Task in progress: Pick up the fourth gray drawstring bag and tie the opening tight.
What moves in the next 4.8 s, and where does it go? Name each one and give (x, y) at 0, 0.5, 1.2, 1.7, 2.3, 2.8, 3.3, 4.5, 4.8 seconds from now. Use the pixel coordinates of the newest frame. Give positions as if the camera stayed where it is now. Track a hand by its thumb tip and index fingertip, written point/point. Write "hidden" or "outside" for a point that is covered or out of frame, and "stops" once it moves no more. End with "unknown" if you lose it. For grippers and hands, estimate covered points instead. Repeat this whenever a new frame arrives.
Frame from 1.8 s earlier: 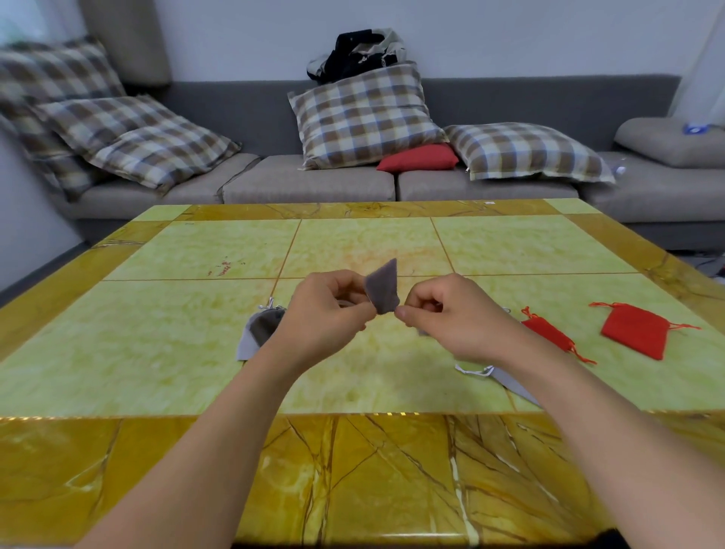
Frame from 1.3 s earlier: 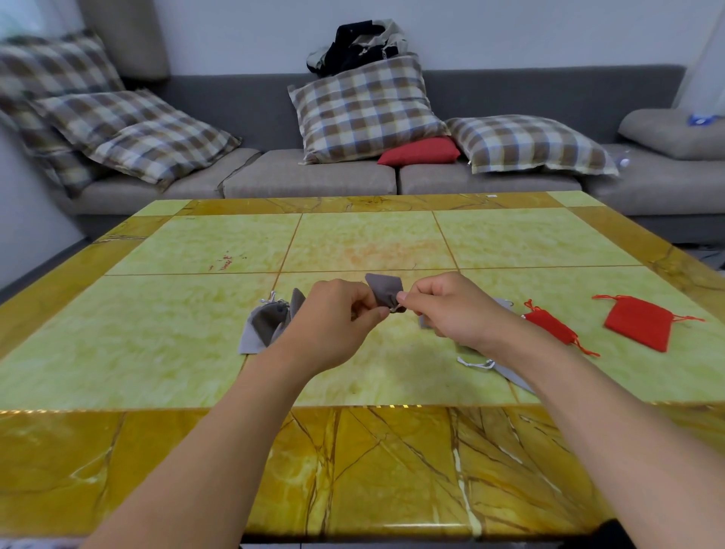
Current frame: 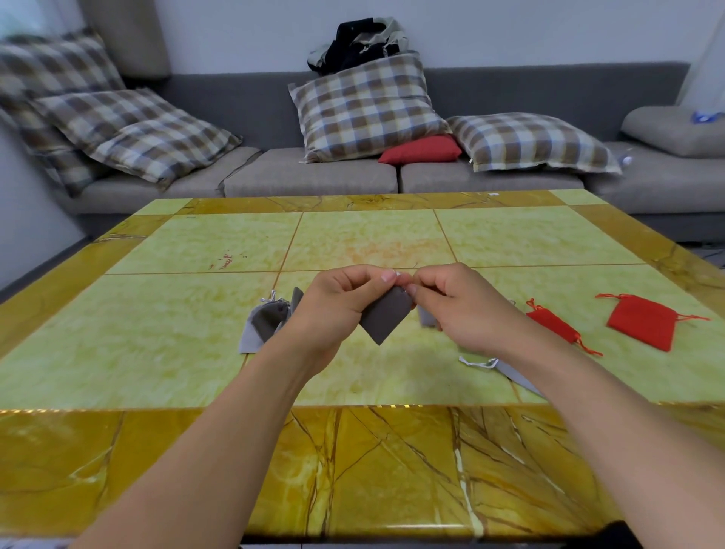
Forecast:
small dark gray drawstring bag: (385, 315) (386, 320) (381, 321) (373, 318) (413, 344) (419, 330) (398, 322) (418, 330) (415, 327)
left hand: (391, 274)/(406, 282) (394, 280)/(402, 283) (392, 282)/(403, 287) (385, 280)/(381, 261) (413, 312)/(414, 278) (413, 292)/(412, 266) (403, 280)/(404, 279) (412, 292)/(414, 283) (414, 287)/(416, 286)
right hand: (406, 285)/(408, 309) (418, 278)/(396, 275) (405, 274)/(401, 278) (416, 295)/(406, 280) (410, 298)/(408, 294) (414, 286)/(415, 285) (406, 294)/(403, 292) (405, 277)/(399, 300) (408, 278)/(409, 293)

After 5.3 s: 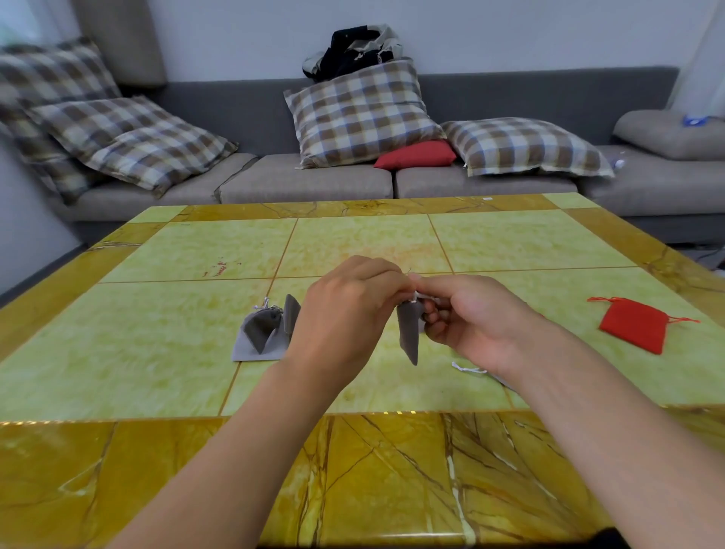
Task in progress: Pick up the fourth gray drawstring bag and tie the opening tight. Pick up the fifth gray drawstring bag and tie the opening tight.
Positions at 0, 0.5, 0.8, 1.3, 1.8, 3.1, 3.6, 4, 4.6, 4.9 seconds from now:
small dark gray drawstring bag: (409, 329) (400, 316) (398, 299) (388, 306) (318, 322) (267, 344) stops
small dark gray drawstring bag: (427, 324) (427, 324) (427, 324) (427, 324) (427, 324) (391, 281) (382, 269) (414, 302) (402, 299) (391, 313)
left hand: (403, 287)/(408, 290) (393, 269)/(395, 275) (371, 261)/(384, 272) (376, 269)/(387, 269) (303, 289)/(310, 296) (379, 294)/(382, 296) (354, 275)/(363, 276) (337, 269)/(347, 299) (359, 272)/(387, 303) (365, 278)/(392, 305)
right hand: (404, 282)/(410, 294) (405, 265)/(408, 279) (412, 258)/(406, 275) (407, 262)/(402, 280) (444, 293)/(448, 297) (421, 252)/(401, 302) (424, 266)/(414, 298) (438, 257)/(436, 289) (427, 259)/(432, 285) (411, 272)/(422, 299)

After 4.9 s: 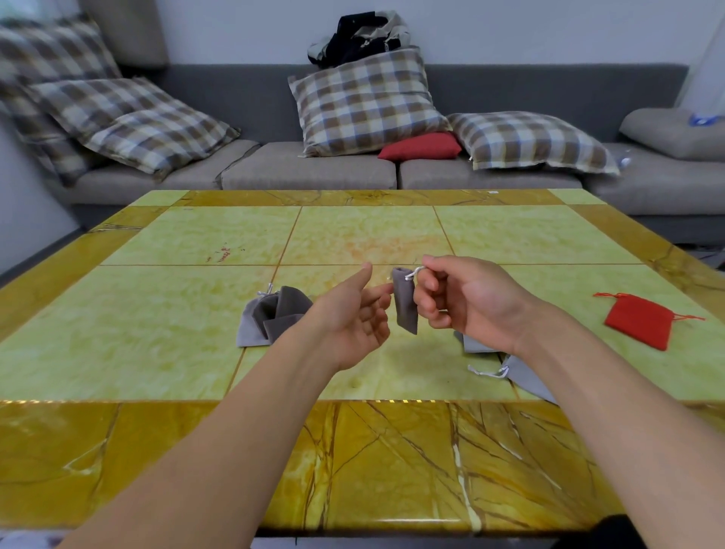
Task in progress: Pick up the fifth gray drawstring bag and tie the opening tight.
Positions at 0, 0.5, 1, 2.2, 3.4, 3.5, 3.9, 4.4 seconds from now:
small dark gray drawstring bag: (404, 300) (390, 265) (392, 225) (406, 305) (434, 359) (434, 345) (400, 301) (411, 315)
left hand: (374, 266)/(400, 294) (351, 266)/(362, 265) (333, 255)/(337, 251) (384, 255)/(401, 249) (423, 305)/(435, 319) (412, 293)/(429, 310) (403, 280)/(409, 281) (411, 286)/(409, 280)
right hand: (422, 260)/(433, 287) (430, 257)/(434, 279) (446, 237)/(463, 247) (421, 245)/(422, 240) (407, 288)/(406, 290) (414, 284)/(410, 283) (405, 306)/(397, 278) (405, 298)/(402, 297)

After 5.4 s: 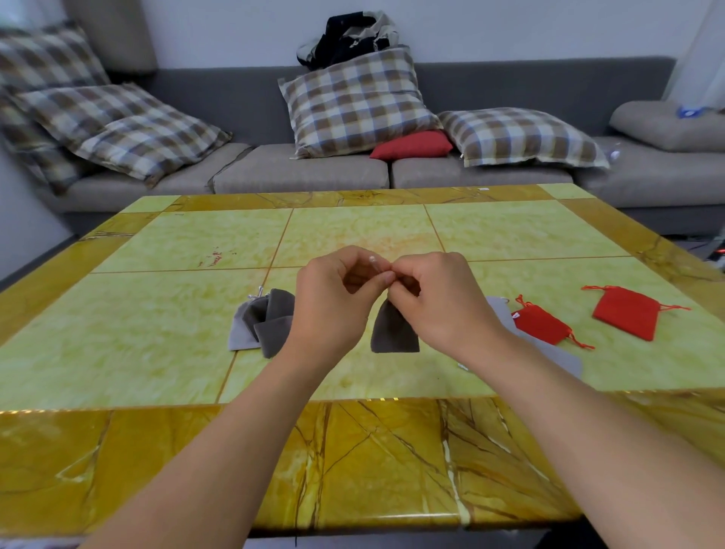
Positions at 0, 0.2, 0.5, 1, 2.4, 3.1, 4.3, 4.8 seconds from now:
small dark gray drawstring bag: (394, 329) (384, 331) (405, 332) (410, 332) (396, 317) (380, 234) (388, 327) (379, 326)
left hand: (389, 275)/(388, 272) (382, 273)/(382, 269) (379, 281)/(382, 269) (382, 292)/(377, 266) (388, 266)/(389, 276) (339, 242)/(344, 241) (375, 290)/(379, 284) (386, 278)/(396, 305)
right hand: (396, 280)/(401, 301) (391, 275)/(394, 298) (375, 286)/(376, 295) (386, 285)/(379, 288) (391, 277)/(385, 272) (420, 247)/(410, 224) (389, 294)/(394, 303) (393, 290)/(400, 305)

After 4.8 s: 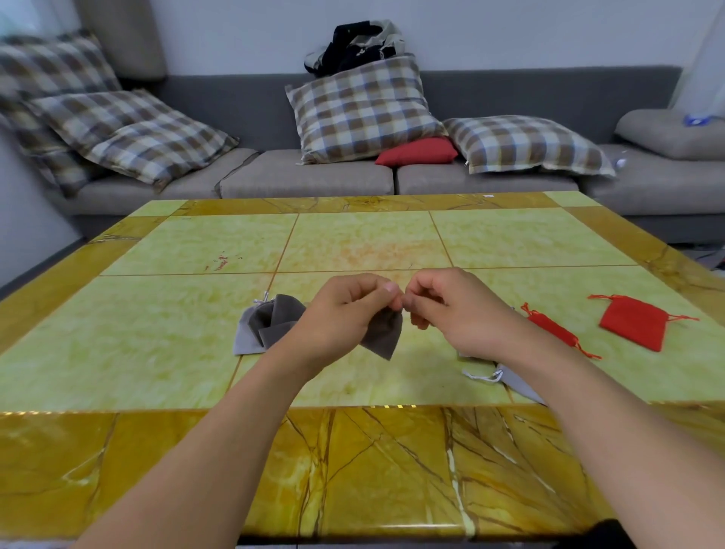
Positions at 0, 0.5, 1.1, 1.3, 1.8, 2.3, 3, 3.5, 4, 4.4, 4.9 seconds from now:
small dark gray drawstring bag: (384, 333) (374, 331) (368, 338) (370, 330) (372, 336) (402, 348) (386, 333) (385, 332) (398, 322) (409, 315) (415, 322)
left hand: (392, 285)/(401, 312) (390, 287)/(400, 292) (389, 297)/(397, 306) (386, 288)/(392, 288) (381, 291)/(380, 276) (407, 308)/(405, 279) (389, 282)/(400, 278) (383, 280)/(391, 280) (381, 275)/(384, 268) (387, 279)/(392, 268) (393, 283)/(399, 279)
right hand: (398, 297)/(405, 313) (404, 286)/(399, 276) (402, 291)/(398, 294) (406, 284)/(406, 287) (419, 300)/(409, 296) (407, 297)/(409, 289) (408, 293)/(401, 285) (388, 285)/(387, 288) (397, 280)/(396, 259) (400, 277)/(391, 264) (403, 276)/(395, 277)

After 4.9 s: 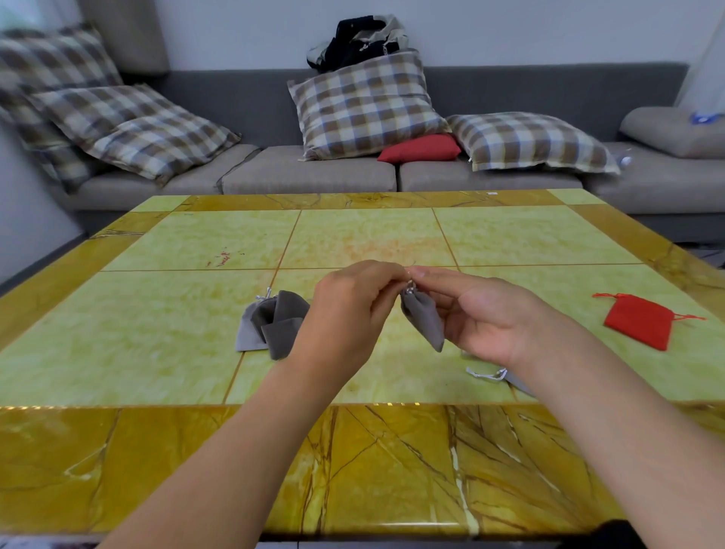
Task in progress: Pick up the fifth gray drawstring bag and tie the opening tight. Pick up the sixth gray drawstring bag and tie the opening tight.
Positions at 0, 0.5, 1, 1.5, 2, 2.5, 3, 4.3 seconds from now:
small dark gray drawstring bag: (424, 318) (389, 292) (384, 278) (337, 315) (294, 344) (294, 344) (294, 344) hidden
small dark gray drawstring bag: (456, 338) (456, 338) (456, 338) (456, 338) (456, 338) (434, 312) (386, 308) (385, 282)
light gray drawstring bag: (477, 341) (477, 341) (477, 341) (477, 341) (476, 335) (446, 289) (466, 299) (512, 291)
left hand: (397, 279)/(404, 275) (381, 250)/(384, 261) (364, 259)/(387, 262) (332, 312)/(318, 275) (399, 347)/(394, 314) (426, 301)/(411, 329) (377, 308)/(385, 306) (377, 257)/(392, 260)
right hand: (408, 273)/(400, 274) (414, 257)/(404, 254) (408, 253)/(399, 255) (449, 298)/(447, 279) (476, 363)/(468, 330) (440, 319)/(450, 319) (460, 303)/(471, 307) (424, 241)/(400, 266)

